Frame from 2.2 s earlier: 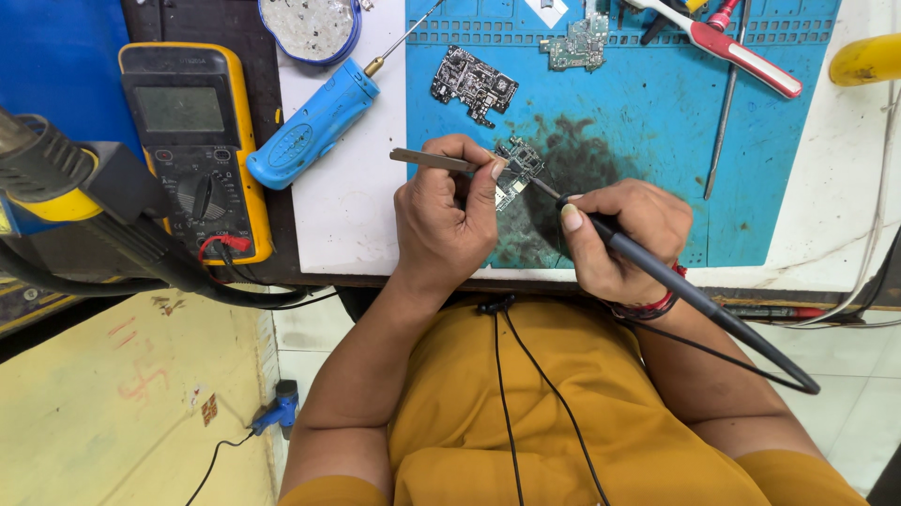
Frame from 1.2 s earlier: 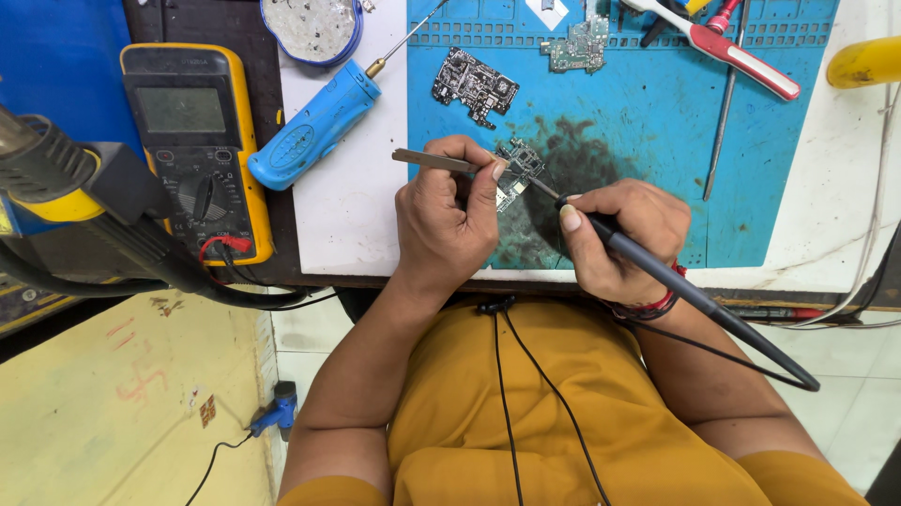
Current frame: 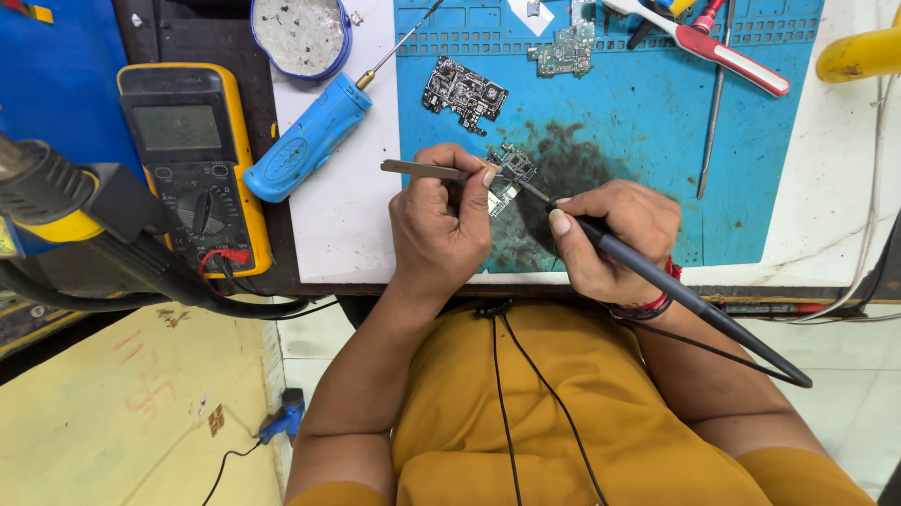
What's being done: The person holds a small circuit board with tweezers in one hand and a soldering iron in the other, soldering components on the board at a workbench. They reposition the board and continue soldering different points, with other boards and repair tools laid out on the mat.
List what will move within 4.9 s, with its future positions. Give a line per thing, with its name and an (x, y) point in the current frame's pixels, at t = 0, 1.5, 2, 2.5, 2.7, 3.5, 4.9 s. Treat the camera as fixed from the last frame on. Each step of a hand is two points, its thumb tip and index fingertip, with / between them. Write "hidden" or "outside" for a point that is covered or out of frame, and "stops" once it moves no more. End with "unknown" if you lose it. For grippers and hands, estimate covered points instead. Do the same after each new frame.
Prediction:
metal tweezers: (439, 173) (440, 172) (438, 174) (441, 172) (441, 171) (440, 171) (402, 176)
dark grey soldering iron: (618, 250) (617, 248) (621, 250) (624, 248) (629, 245) (624, 246) (548, 217)
left hand: (489, 169)/(471, 161) (488, 168)/(470, 160) (488, 171)/(470, 162) (489, 169)/(472, 162) (489, 168)/(472, 161) (491, 168)/(473, 161) (453, 165)/(429, 156)
right hand: (558, 208)/(572, 209) (559, 208)/(571, 208) (563, 207)/(574, 209) (568, 209)/(580, 211) (571, 205)/(582, 207) (568, 203)/(581, 206) (512, 215)/(521, 150)

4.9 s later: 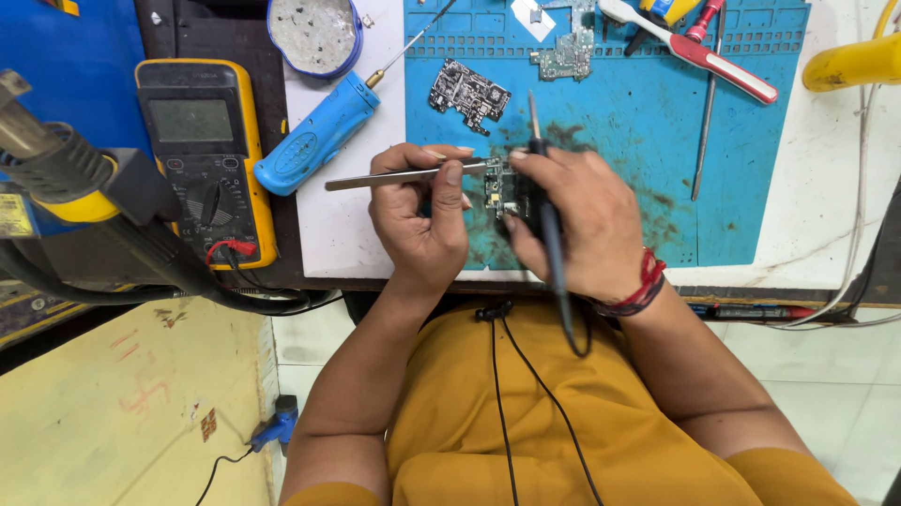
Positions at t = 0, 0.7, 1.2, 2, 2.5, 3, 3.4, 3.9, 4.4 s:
metal tweezers: (405, 176) (449, 176) (447, 173) (448, 173) (448, 173) (448, 173) (448, 172) (240, 113) (240, 16)
dark grey soldering iron: (548, 218) (637, 233) (627, 233) (626, 234) (626, 235) (625, 234) (628, 233) (620, 224) (614, 225)
left hand: (456, 167)/(432, 157) (495, 170)/(481, 166) (493, 169)/(480, 165) (495, 169)/(483, 164) (495, 169)/(480, 165) (495, 169)/(481, 165) (495, 169)/(480, 164) (299, 78)/(279, 58) outside/(285, 5)
right hand: (512, 217)/(522, 153) (595, 201)/(596, 203) (581, 198)/(585, 203) (580, 199)/(584, 203) (580, 200)/(583, 203) (578, 199)/(583, 204) (582, 199)/(587, 199) (573, 190)/(578, 185) (568, 191)/(575, 183)

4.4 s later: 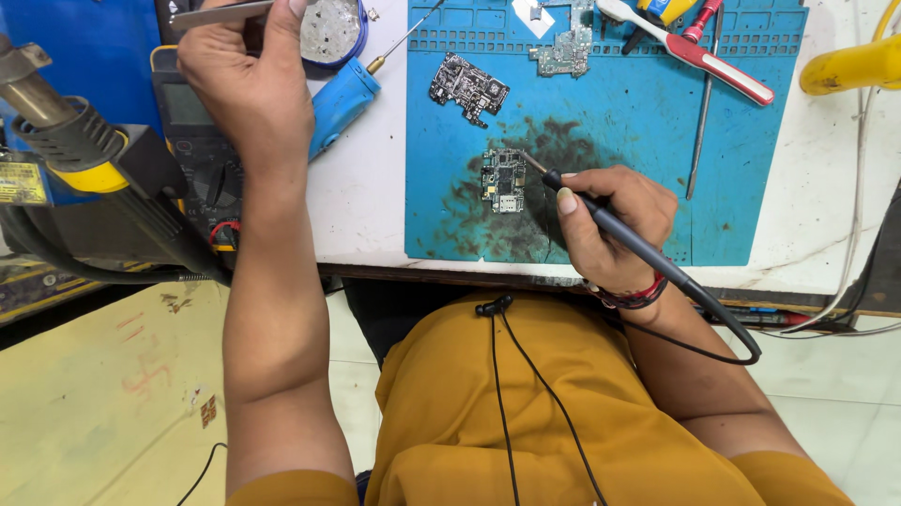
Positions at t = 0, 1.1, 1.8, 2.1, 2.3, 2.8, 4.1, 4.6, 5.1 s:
metal tweezers: (253, 8) (281, 87) (446, 164) stops
dark grey soldering iron: (611, 224) (605, 213) (634, 223) (625, 222) stops
left hand: outside (350, 74)/(339, 66) (492, 159)/(485, 154) (497, 160)/(490, 153) (497, 160)/(490, 152) (489, 154)/(479, 149) stops
right hand: (567, 189)/(574, 182) (566, 181)/(591, 165) (593, 188)/(597, 197) (582, 190)/(590, 198) stops

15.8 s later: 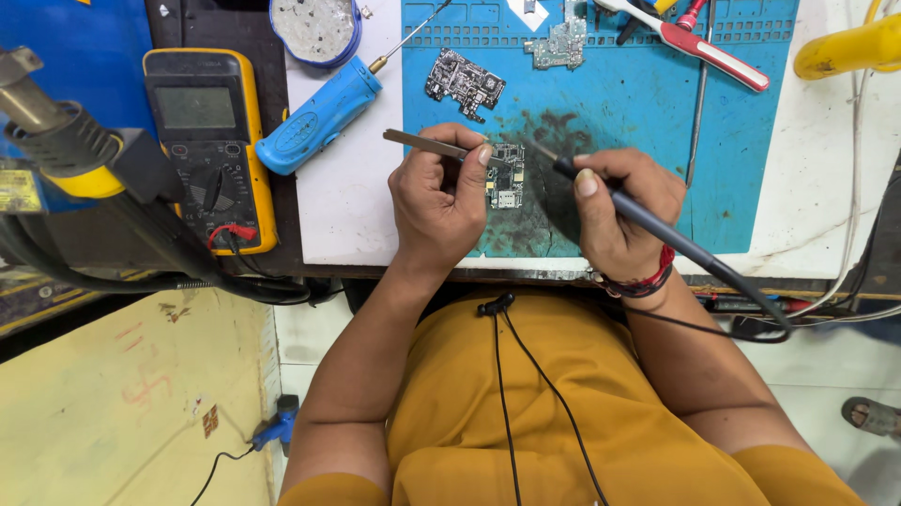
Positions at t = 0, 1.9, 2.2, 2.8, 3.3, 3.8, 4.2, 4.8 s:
metal tweezers: (443, 149) (462, 148) (458, 165) (446, 179) stops
dark grey soldering iron: (628, 208) hidden (669, 119) (620, 208) (619, 224) stops
left hand: (485, 146)/(478, 141) (506, 145)/(495, 142) (505, 160)/(493, 151) (490, 171)/(481, 161) stops

